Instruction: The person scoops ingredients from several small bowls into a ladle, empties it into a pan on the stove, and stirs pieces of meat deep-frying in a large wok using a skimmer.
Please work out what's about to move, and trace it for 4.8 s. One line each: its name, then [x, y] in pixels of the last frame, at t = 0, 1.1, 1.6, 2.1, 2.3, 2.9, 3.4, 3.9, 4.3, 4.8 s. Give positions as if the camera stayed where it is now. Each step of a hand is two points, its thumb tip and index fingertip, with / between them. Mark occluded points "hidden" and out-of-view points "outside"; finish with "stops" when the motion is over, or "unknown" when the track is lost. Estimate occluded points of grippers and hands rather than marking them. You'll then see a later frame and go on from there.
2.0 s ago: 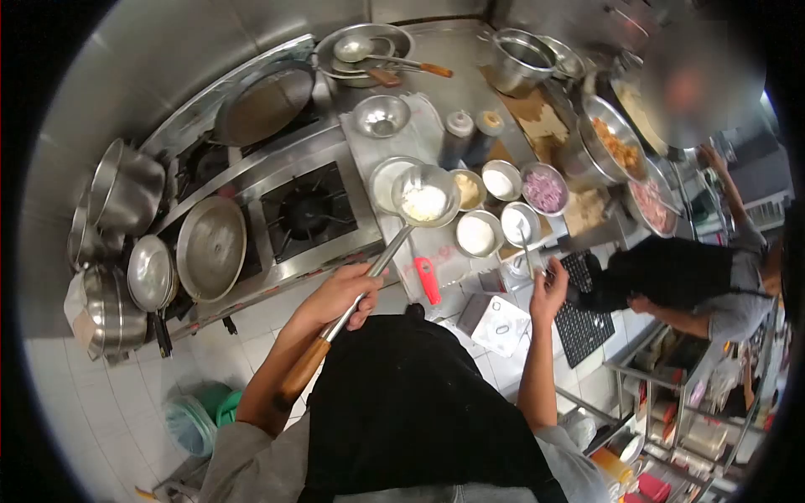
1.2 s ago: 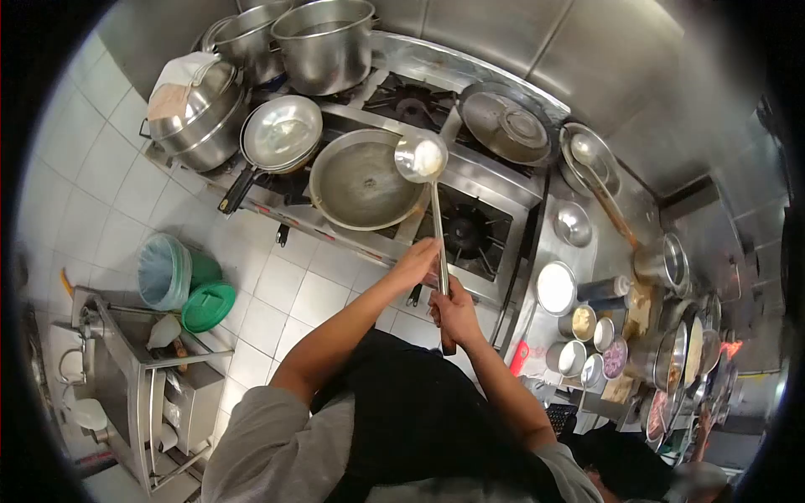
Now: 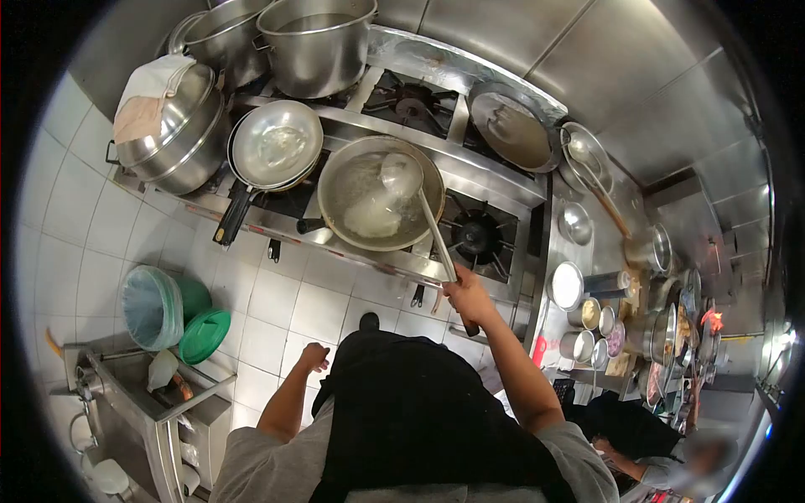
long steel ladle with wooden grip: [428, 214] [427, 219] [483, 239] [607, 281] [605, 289] [618, 290] [588, 297] hidden hidden hidden
left hand: [330, 350]/[326, 356] [322, 346]/[317, 351] [331, 346]/[327, 340] [335, 343]/[330, 341] [351, 343]/[346, 342] [374, 362]/[360, 361] [334, 416]/[330, 418] [315, 482]/[323, 483] [282, 470]/[289, 472] outside
right hand: [448, 286]/[448, 272] [440, 290]/[440, 273] [480, 322]/[489, 297] [564, 329]/[579, 318] [569, 325]/[580, 313] [583, 323]/[597, 314] [400, 398]/[390, 384] [352, 369]/[345, 373] [271, 390]/[275, 387] [198, 480]/[201, 477]

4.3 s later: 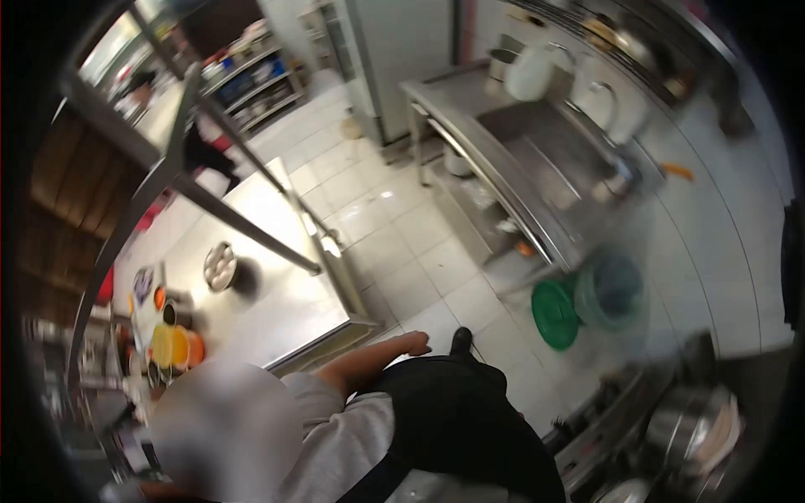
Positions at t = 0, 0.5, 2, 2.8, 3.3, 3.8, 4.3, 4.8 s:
left hand: [430, 350]/[420, 347] [395, 290]/[397, 296] [349, 186]/[346, 193] [290, 167]/[290, 175] [279, 188]/[284, 196] [269, 205]/[273, 211] [200, 226]/[204, 227] [189, 228]/[193, 227]
right hand: [500, 412]/[497, 412] [484, 235]/[482, 237] [567, 123]/[565, 126] [366, 108]/[368, 112] [316, 101]/[320, 98] [227, 147]/[232, 147] [243, 145]/[247, 143] [176, 186]/[177, 185]

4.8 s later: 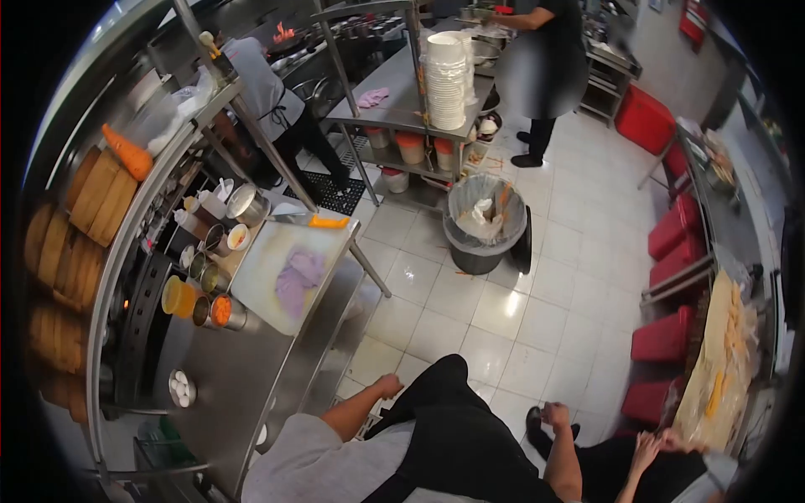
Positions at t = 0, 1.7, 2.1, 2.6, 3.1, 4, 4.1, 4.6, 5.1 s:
wire mesh skimmer: hidden hidden hidden hidden [215, 78] [203, 85] [202, 89] [197, 74] [202, 74]
left hand: [403, 386]/[395, 394] [396, 200]/[397, 209] [371, 188]/[368, 195] [330, 189]/[327, 202] [284, 156]/[282, 165] [259, 187]/[261, 195] [257, 185]/[259, 192] [242, 171]/[245, 175] [246, 158]/[248, 162]
right hand: [544, 404]/[544, 407] [442, 193]/[441, 198] [375, 143]/[375, 148] [317, 122]/[317, 127] [302, 105]/[302, 109] [230, 94]/[228, 88] [230, 95]/[229, 93] [224, 70]/[224, 71] [229, 73]/[230, 73]

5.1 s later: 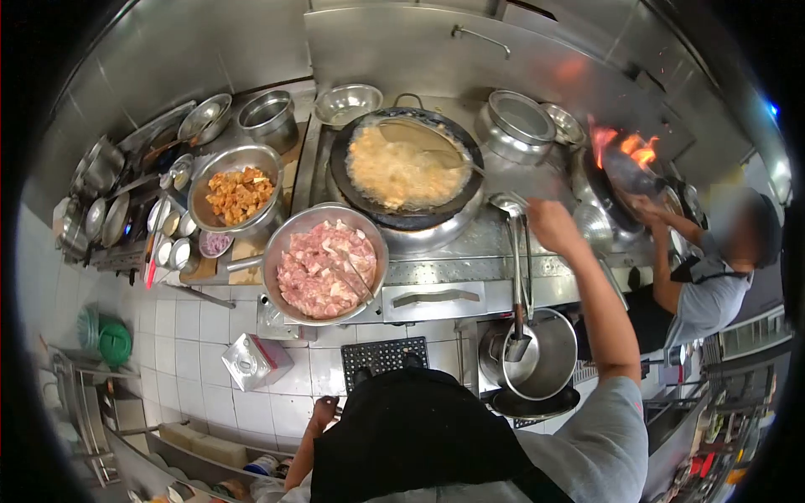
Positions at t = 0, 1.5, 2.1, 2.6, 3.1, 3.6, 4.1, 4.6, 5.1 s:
wire mesh skimmer: [460, 161] [473, 139] [444, 192] [457, 181] [433, 153] [398, 184] [368, 184] [441, 140] [442, 184]
left hand: [340, 402]/[338, 403] [332, 421]/[326, 416] [334, 426]/[327, 421] [333, 421]/[326, 416] [333, 420]/[324, 415] [321, 404]/[320, 407] [329, 420]/[323, 415] [328, 419]/[322, 412] [322, 422]/[320, 420]
right hand: [529, 214]/[530, 215] [537, 178]/[540, 175] [498, 229]/[489, 214] [515, 222]/[511, 204] [537, 213]/[527, 185] [514, 231]/[498, 202] [492, 232]/[480, 204] [527, 190]/[519, 167] [496, 215]/[491, 204]

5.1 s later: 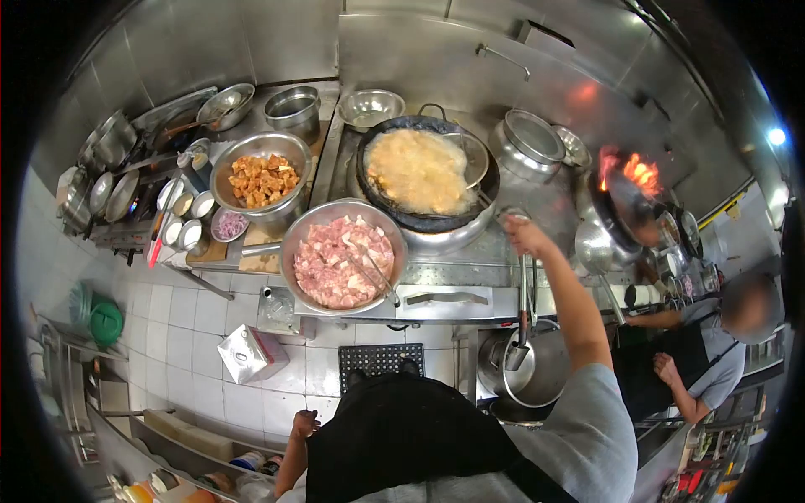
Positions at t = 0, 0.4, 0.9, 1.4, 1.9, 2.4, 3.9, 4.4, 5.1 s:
wire mesh skimmer: [473, 186] [458, 191] [487, 176] [487, 166] [479, 176] [453, 173] [459, 202] [467, 190] [484, 171]
left hand: [322, 417]/[319, 416] [326, 420]/[319, 417] [327, 414]/[319, 408] [329, 417]/[323, 415] [323, 405]/[319, 405] [327, 412]/[321, 410] [299, 419]/[293, 414] [334, 394]/[330, 396] [346, 388]/[343, 388]
right hand: [512, 223]/[507, 213] [500, 227]/[493, 217] [540, 225]/[536, 207] [555, 227]/[545, 202] [542, 223]/[530, 199] [520, 217]/[503, 193] [498, 230]/[494, 228] [509, 238]/[508, 226] [539, 219]/[538, 203]

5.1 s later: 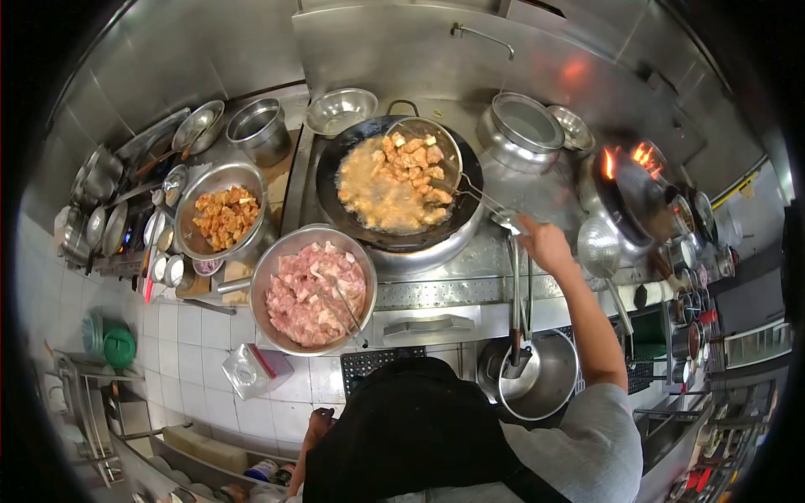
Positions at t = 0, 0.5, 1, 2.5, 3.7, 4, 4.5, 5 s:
wire mesh skimmer: [455, 184] [471, 148] [450, 179] [455, 161] [433, 190] [465, 153] [440, 180] [407, 194]
left hand: [335, 412]/[333, 411] [338, 422]/[335, 420] [331, 401]/[326, 395] [340, 400]/[340, 398] [349, 400]/[345, 397] [344, 389]/[344, 397] [339, 395]/[339, 401] [337, 400]/[335, 405]
right hand: [525, 238]/[524, 217] [560, 225]/[550, 188] [520, 228]/[504, 199] [530, 229]/[522, 201] [508, 246]/[498, 220] [541, 222]/[529, 195] [515, 235]/[502, 206] [489, 259]/[475, 229]

